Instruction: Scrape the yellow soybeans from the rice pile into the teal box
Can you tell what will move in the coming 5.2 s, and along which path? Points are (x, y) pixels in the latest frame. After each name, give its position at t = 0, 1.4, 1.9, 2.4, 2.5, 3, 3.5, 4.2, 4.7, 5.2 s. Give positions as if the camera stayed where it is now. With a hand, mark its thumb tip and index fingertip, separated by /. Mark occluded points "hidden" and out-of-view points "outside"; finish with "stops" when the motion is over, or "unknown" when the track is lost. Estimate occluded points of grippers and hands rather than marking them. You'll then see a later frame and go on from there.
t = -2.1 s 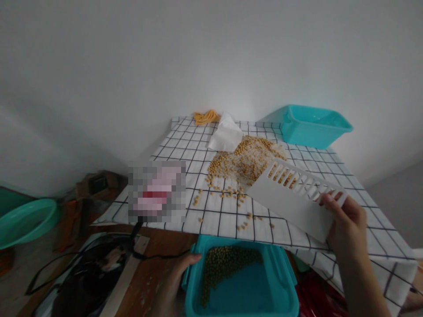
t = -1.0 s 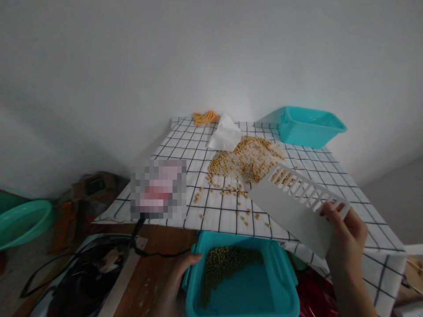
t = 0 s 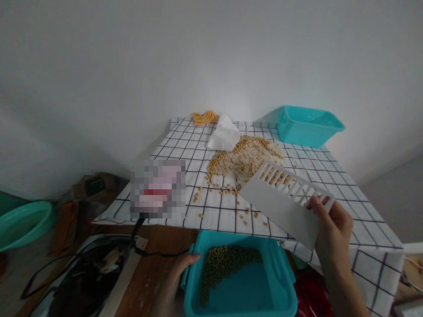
white slotted plastic scraper: (287, 199) (267, 203) (265, 213) (272, 201) (269, 200) (260, 196) (242, 187) (229, 215) (268, 199) (287, 181)
teal box with handles and beans inside: (239, 276) (241, 276) (240, 277) (239, 277) (238, 276) (233, 274) (230, 272) (213, 266) (212, 267) (231, 273)
left hand: (194, 264)/(199, 260) (200, 280)/(202, 259) unknown
right hand: (311, 199)/(312, 210) (292, 199)/(294, 210) (290, 205)/(292, 216) (296, 196)/(297, 205) (292, 196)/(292, 205) (280, 197)/(279, 207) (259, 189)/(259, 196) (251, 210)/(256, 218) (293, 200)/(292, 206) (318, 196)/(315, 201)

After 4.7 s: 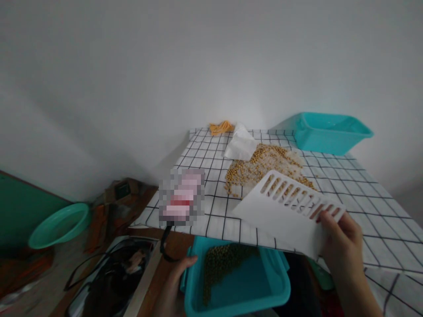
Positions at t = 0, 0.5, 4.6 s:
white slotted plastic scraper: (290, 210) (311, 192) (383, 247)
teal box with handles and beans inside: (235, 276) (255, 285) (290, 301)
left hand: (193, 260)/(196, 262) (210, 273)/(213, 268) (240, 269)/(239, 259)
right hand: (319, 212)/(318, 218) (348, 209)/(345, 214) outside/(422, 272)

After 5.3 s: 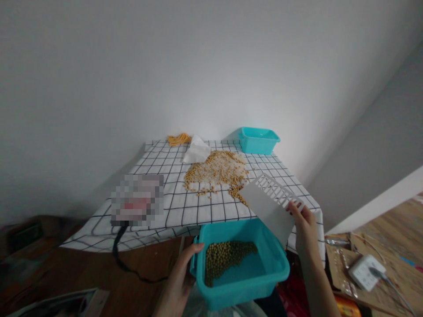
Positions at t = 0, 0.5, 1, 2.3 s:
white slotted plastic scraper: (272, 204) (289, 211) (281, 195) (273, 200)
right hand: (291, 204)/(289, 211) (311, 210)/(312, 219) (301, 193)/(298, 198) (294, 200)/(292, 207)

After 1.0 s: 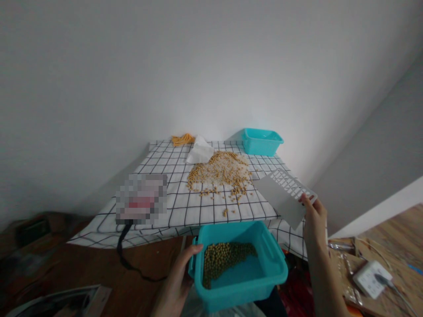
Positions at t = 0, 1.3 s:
white slotted plastic scraper: (284, 196) (276, 202)
right hand: (304, 195)/(301, 201) (297, 202)/(295, 209)

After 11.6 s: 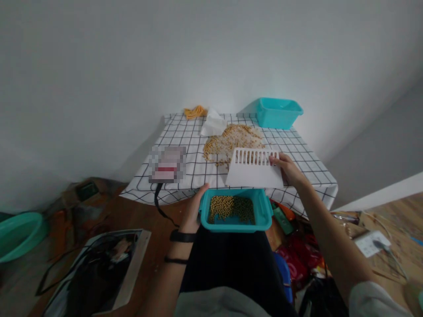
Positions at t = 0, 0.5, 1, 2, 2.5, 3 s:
white slotted plastic scraper: (254, 168) (262, 161) (262, 161) (258, 159) (256, 163) (250, 164)
right hand: (271, 158)/(274, 164) (277, 153)/(280, 160) (279, 153)/(281, 161) (273, 153)/(276, 159) (270, 156)/(273, 160) (265, 159)/(266, 164)

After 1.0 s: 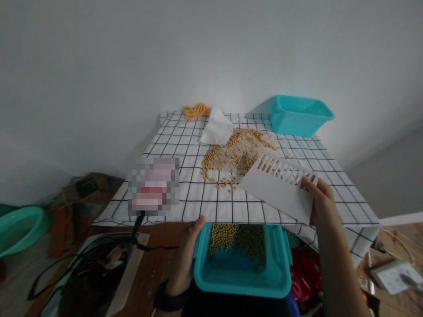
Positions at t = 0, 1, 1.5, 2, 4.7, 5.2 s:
white slotted plastic scraper: (279, 186) (274, 182) (271, 187) (263, 189) (271, 182) (270, 182)
right hand: (304, 180)/(306, 189) (296, 178)/(298, 185) (291, 181)/(294, 187) (285, 187)/(285, 192) (292, 183)/(289, 181) (293, 185)/(288, 181)

